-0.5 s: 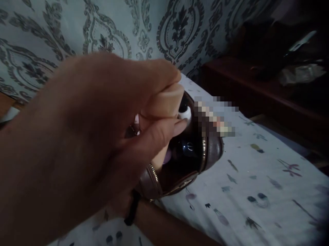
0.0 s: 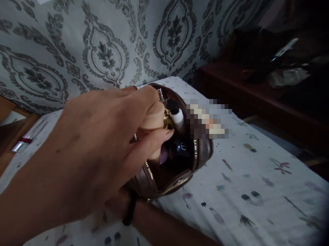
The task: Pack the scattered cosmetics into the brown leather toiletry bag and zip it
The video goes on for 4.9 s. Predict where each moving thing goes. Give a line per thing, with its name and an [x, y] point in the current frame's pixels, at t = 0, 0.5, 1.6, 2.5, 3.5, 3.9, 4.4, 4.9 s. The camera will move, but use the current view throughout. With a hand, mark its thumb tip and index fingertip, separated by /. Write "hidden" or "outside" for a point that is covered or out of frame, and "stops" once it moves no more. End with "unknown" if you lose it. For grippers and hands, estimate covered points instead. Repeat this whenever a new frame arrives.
large peach tube: [153, 130] [154, 136] [155, 152] [150, 146] [145, 144] stops
cream tube with white cap: [7, 210] [7, 210] [7, 210] [7, 210] [7, 210] [7, 210] [15, 205] [24, 199]
left hand: [85, 140]/[97, 140] [165, 117]/[147, 112] [153, 139]/[157, 126] [140, 123]/[144, 125] [101, 124]/[120, 117] [88, 208]/[104, 193] [2, 221]/[8, 205] [22, 208]/[21, 192]
right hand: [83, 175]/[80, 185] [85, 178]/[82, 189] [84, 182]/[81, 186] [83, 184]/[81, 186] [79, 183]/[81, 186] [71, 204]/[68, 206] [61, 211]/[68, 202] [58, 214]/[68, 201]

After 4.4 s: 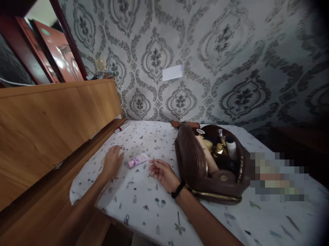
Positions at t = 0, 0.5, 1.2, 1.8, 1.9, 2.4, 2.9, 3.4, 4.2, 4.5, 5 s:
cream tube with white cap: [117, 153] [121, 153] [125, 156] [125, 156] [125, 156] [125, 156] [125, 156] [129, 152] [153, 159] [155, 157] [195, 168]
silver mascara tubes with red band: [121, 128] [121, 128] [124, 126] [126, 126] [127, 126] [137, 132] [141, 141] stops
left hand: [123, 154]/[124, 150] [120, 156]/[121, 149] [120, 132]/[120, 131] [126, 127]/[122, 128] [127, 129]/[124, 129] [133, 136]/[133, 133] [129, 136]/[130, 137] [130, 156]/[129, 151] [151, 164]/[152, 154] [152, 164]/[152, 152] [180, 173]/[186, 160]
right hand: [153, 162]/[151, 162] [153, 161]/[151, 162] [154, 158]/[152, 161] [157, 156]/[154, 159] [157, 156]/[154, 159] [156, 157]/[153, 159] [156, 158]/[153, 160] [155, 159]/[152, 160] [155, 160]/[150, 159] [153, 160]/[153, 157] [192, 173]/[193, 158]

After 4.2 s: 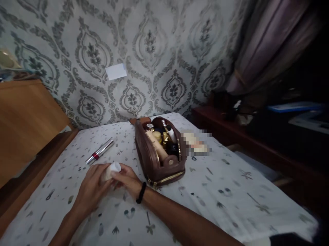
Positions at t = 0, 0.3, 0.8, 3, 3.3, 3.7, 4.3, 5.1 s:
large peach tube: [157, 146] [157, 146] [157, 146] [157, 146] [157, 146] [157, 146] [158, 144] [168, 145]
cream tube with white cap: [110, 172] [109, 171] [142, 170] [199, 121] [180, 120] [166, 119] [153, 121] [157, 126]
left hand: [111, 177]/[110, 165] [110, 177]/[108, 164] [136, 176]/[138, 161] [152, 136]/[156, 134] [152, 135]/[157, 133] [153, 132]/[153, 122] [156, 123]/[152, 120] [160, 129]/[157, 125]
right hand: [110, 173]/[109, 171] [106, 176]/[109, 169] [141, 176]/[141, 159] [204, 131]/[203, 112] [183, 128]/[181, 115] [162, 123]/[160, 115] [159, 134]/[157, 135] [179, 141]/[171, 137]

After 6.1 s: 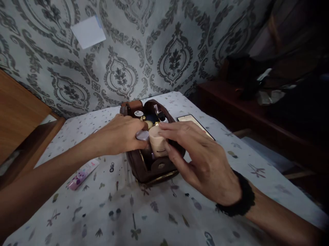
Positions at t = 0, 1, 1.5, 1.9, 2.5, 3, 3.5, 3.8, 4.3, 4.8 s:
large peach tube: [159, 141] [159, 140] [160, 141] [153, 140] [146, 139] [148, 139] stops
cream tube with white cap: [143, 136] [140, 131] [143, 139] [140, 139] [137, 139] [133, 139] stops
left hand: [149, 142]/[139, 140] [142, 137]/[137, 134] [145, 136]/[139, 135] unknown
right hand: [171, 146]/[156, 140] [166, 144]/[151, 135] [165, 144]/[151, 132] [160, 141]/[146, 130] [148, 139]/[137, 129] [149, 138]/[136, 128] [155, 149]/[139, 134] [105, 234]/[103, 236] [79, 181]/[88, 176] [75, 192]/[84, 174]

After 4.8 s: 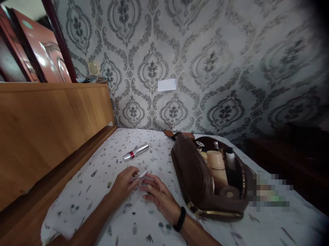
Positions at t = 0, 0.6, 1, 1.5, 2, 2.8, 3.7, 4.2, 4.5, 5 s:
large peach tube: [217, 169] [217, 169] [217, 169] [217, 169] [217, 172] [238, 182] [241, 184] [242, 184] [241, 183] [239, 180]
pink and white tube: [140, 177] [146, 184] [144, 180] [141, 175] [162, 163] [210, 137] [224, 146] [233, 155] [231, 158] [225, 164]
left hand: [139, 178]/[139, 175] [138, 187]/[148, 182] [141, 182]/[139, 169] [135, 171]/[133, 165] unknown
right hand: [148, 185]/[146, 175] [154, 178]/[151, 177] [153, 182]/[151, 177] [151, 192]/[154, 174] [222, 156]/[213, 152] [251, 176]/[241, 162] [256, 181]/[247, 166] [257, 183]/[248, 167] [257, 182]/[247, 167] [250, 179]/[243, 163]

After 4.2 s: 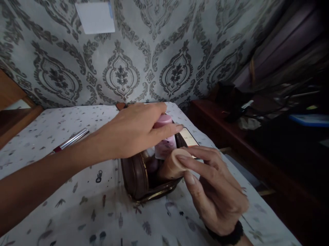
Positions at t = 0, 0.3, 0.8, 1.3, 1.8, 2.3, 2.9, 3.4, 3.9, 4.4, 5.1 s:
large peach tube: [174, 165] [172, 164] [171, 161] [167, 157] [163, 157] [160, 156] [154, 153] stops
pink and white tube: [165, 137] [165, 138] [161, 142] [158, 140] [154, 150] [151, 148] hidden hidden hidden hidden hidden
left hand: [180, 126]/[158, 130] [173, 139]/[156, 142] [162, 144]/[152, 144] [160, 141]/[152, 144] [153, 140]/[147, 145] [151, 143]/[144, 144] [150, 143]/[157, 135] [164, 146]/[155, 147] [166, 147]/[165, 133] [98, 137]/[101, 129] [60, 149]/[61, 148]
right hand: [185, 170]/[177, 158] [186, 170]/[176, 157] [180, 166]/[173, 152] [174, 162]/[168, 146] [169, 158]/[162, 144] [166, 157]/[158, 142] [156, 156]/[151, 134] [175, 166]/[183, 141] [179, 156]/[180, 134] [176, 145]/[174, 125] [193, 152]/[185, 136]

